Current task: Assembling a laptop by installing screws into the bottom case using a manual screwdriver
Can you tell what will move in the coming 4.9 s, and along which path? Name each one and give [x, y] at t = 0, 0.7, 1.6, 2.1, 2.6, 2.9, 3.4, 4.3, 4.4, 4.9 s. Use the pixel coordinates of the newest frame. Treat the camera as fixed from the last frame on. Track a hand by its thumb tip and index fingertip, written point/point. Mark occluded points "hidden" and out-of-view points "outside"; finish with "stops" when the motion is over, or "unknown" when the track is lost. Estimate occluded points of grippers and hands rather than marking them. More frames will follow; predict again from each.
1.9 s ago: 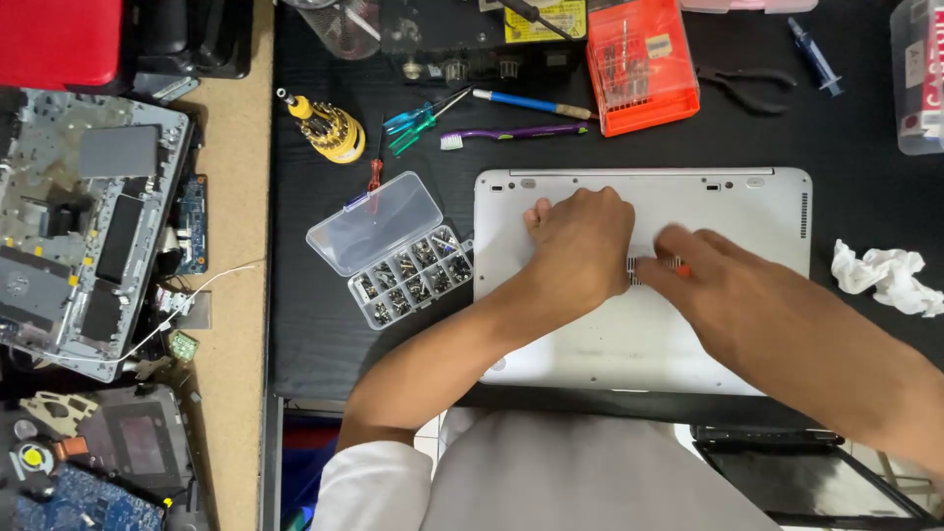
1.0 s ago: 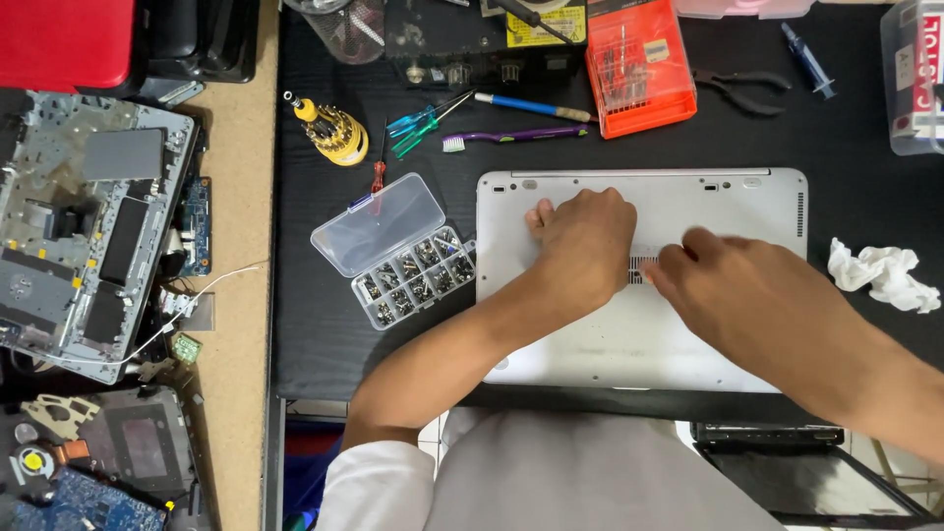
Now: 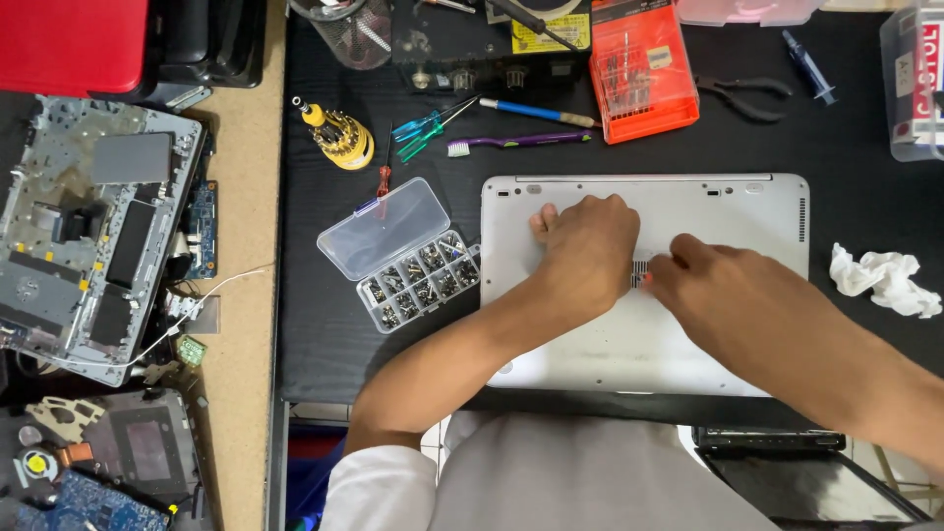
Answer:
orange and black screwdriver: [649, 277] [650, 277] [791, 243] [705, 218] [633, 244] [633, 252] [693, 174] [810, 150] [808, 150] [794, 163]
clear plastic screw organizer box: [410, 267] [410, 267] [410, 267] [410, 267] [410, 267] [410, 268] [434, 250] [632, 226] stops
left hand: [583, 276]/[608, 274] [589, 280]/[608, 270] [568, 275]/[597, 246] [636, 353]/[628, 283] [358, 284]/[356, 274] [354, 267]/[350, 263] [362, 238]/[376, 248] [611, 271]/[623, 259] [616, 276]/[616, 275] [614, 270]/[601, 274]
right hand: [740, 289]/[693, 303] [736, 293]/[690, 302] [778, 243]/[783, 224] [700, 217]/[704, 201] [630, 247]/[636, 233] [632, 259]/[633, 245] [708, 178]/[712, 176] [860, 118]/[804, 147] [854, 119]/[799, 150] [851, 128]/[794, 156]

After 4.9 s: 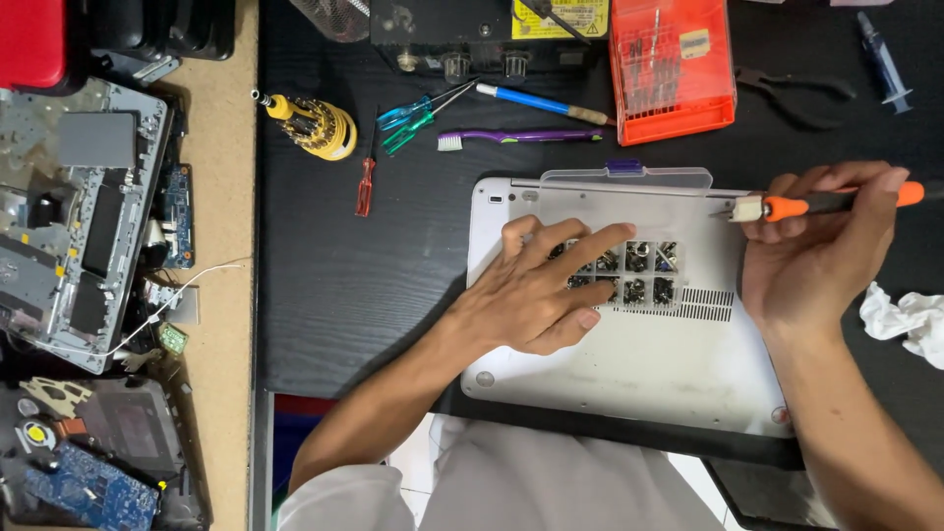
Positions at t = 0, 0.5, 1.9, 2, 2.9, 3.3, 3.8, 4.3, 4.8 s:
orange and black screwdriver: [823, 202] [711, 303] [725, 272] [729, 270] [738, 283] [734, 294] [705, 345] [850, 351] [893, 475]
left hand: [592, 312]/[585, 301] [579, 309]/[592, 284] [604, 303]/[602, 298] [604, 300]/[600, 300] [617, 302]/[606, 296] [618, 305]/[605, 294] [615, 293]/[606, 289] [639, 332]/[618, 292] [672, 424]/[703, 437]
right hand: [900, 172]/[825, 191] [695, 307]/[679, 286] [750, 262]/[709, 262] [755, 260]/[711, 259] [761, 281]/[721, 268] [755, 292]/[721, 276] [687, 355]/[679, 318] [870, 342]/[844, 321] [877, 457]/[892, 461]

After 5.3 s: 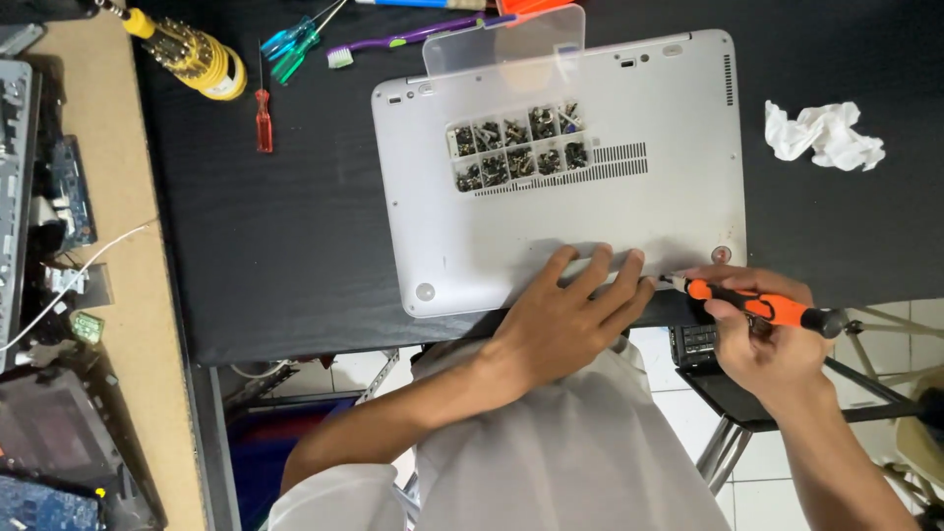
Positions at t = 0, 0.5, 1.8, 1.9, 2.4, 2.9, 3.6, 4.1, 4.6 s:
orange and black screwdriver: [752, 304] [735, 323] [723, 319] [720, 317] [703, 305] [698, 306] [694, 304] [734, 306] [887, 195]
right hand: [711, 297]/[731, 289] [683, 306]/[711, 300] [707, 342]/[710, 297] [701, 338]/[699, 317] [702, 323]/[703, 306] [701, 328]/[702, 312] [694, 323]/[699, 314] [715, 319]/[743, 293] [863, 226]/[888, 204]

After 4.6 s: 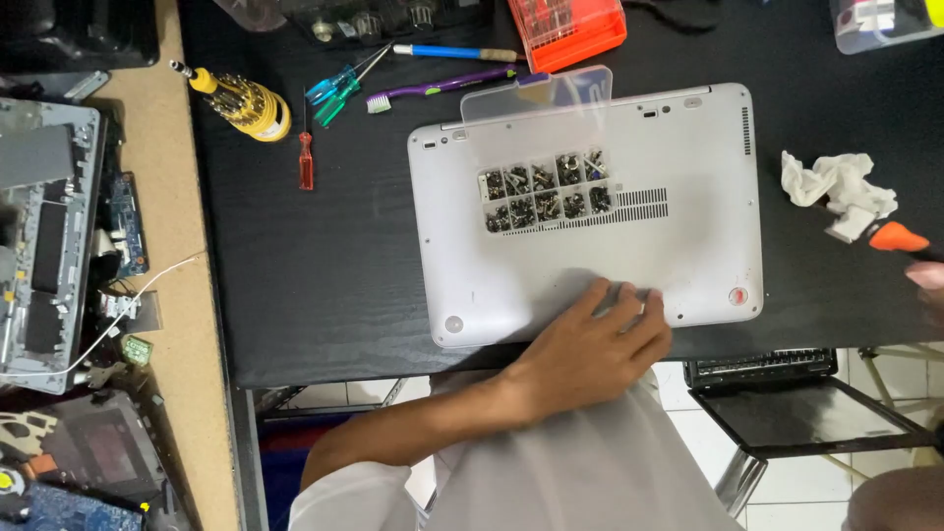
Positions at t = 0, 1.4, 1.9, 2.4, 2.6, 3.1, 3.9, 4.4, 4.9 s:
orange and black screwdriver: [903, 242] [646, 128] [640, 148] [643, 171] [646, 164] [615, 186] [635, 146] [644, 136] [652, 131]
left hand: [655, 340]/[661, 320] [487, 182]/[493, 184] [488, 193]/[502, 199] [491, 191]/[511, 196] [495, 192]/[516, 193] [495, 187]/[516, 191] [539, 197]/[534, 183] [543, 200]/[539, 186] [549, 204]/[543, 192]
right hand: [879, 271]/[903, 249] [631, 142]/[665, 107] [635, 156]/[656, 128] [635, 182]/[639, 153] [641, 176]/[642, 148] [609, 196]/[609, 173] [642, 152]/[648, 131] [656, 133]/[659, 120] [666, 124]/[667, 112]

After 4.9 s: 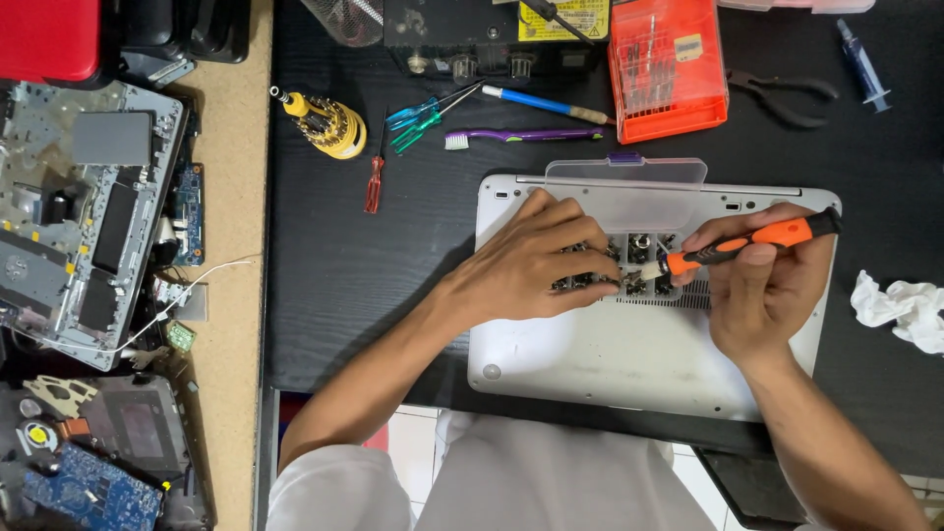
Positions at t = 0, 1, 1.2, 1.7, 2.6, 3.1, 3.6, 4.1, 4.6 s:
orange and black screwdriver: [740, 245] [742, 244] [743, 243] [744, 246] [766, 234] [754, 232] [746, 233] stops
left hand: [617, 289]/[612, 276] [615, 296]/[616, 287] [617, 304]/[618, 294] [618, 332]/[597, 298] [628, 280]/[624, 272] [622, 281]/[623, 265] [610, 283]/[620, 279] [607, 287]/[617, 278] [603, 283]/[632, 278]
right hand: [761, 247]/[759, 226] [763, 246]/[760, 224] [761, 245]/[761, 222] [761, 244]/[762, 228] [801, 226]/[786, 218] [787, 220]/[775, 213] [775, 225]/[769, 213] stops

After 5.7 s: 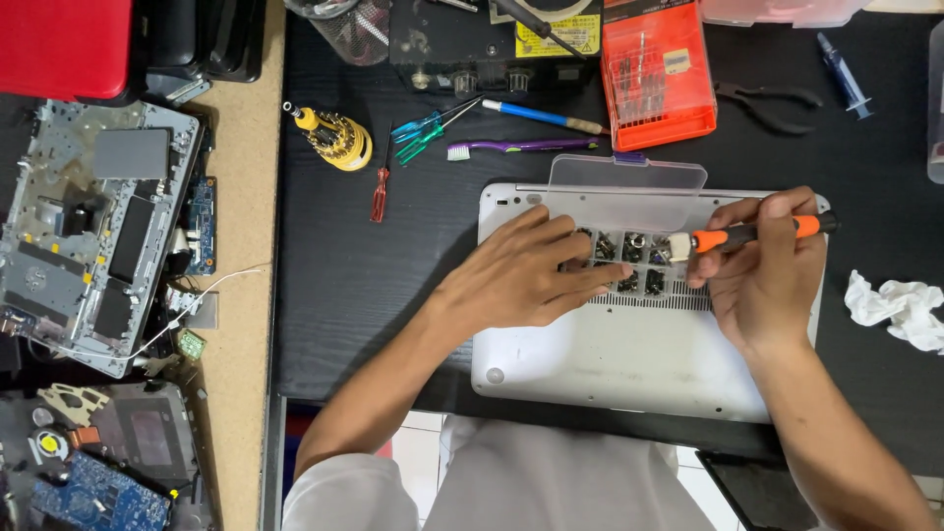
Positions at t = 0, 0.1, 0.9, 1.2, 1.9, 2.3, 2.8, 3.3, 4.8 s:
orange and black screwdriver: [745, 233] [753, 234] [757, 243] [748, 265] [722, 296] [721, 291] [715, 291] [713, 283] [750, 243]
left hand: [602, 274]/[630, 269] [603, 268]/[627, 267] [604, 278]/[633, 271] [608, 266]/[619, 253] [605, 265]/[611, 253] [606, 262]/[605, 257] [606, 257]/[595, 268] [611, 268]/[605, 258] [613, 278]/[604, 267]
right hand: [775, 196]/[768, 221] [790, 190]/[769, 220] [796, 201]/[776, 225] [765, 246]/[768, 246] [710, 298]/[709, 292] [714, 294]/[729, 279] [702, 294]/[707, 288] [707, 274]/[732, 265] [779, 215]/[775, 231]

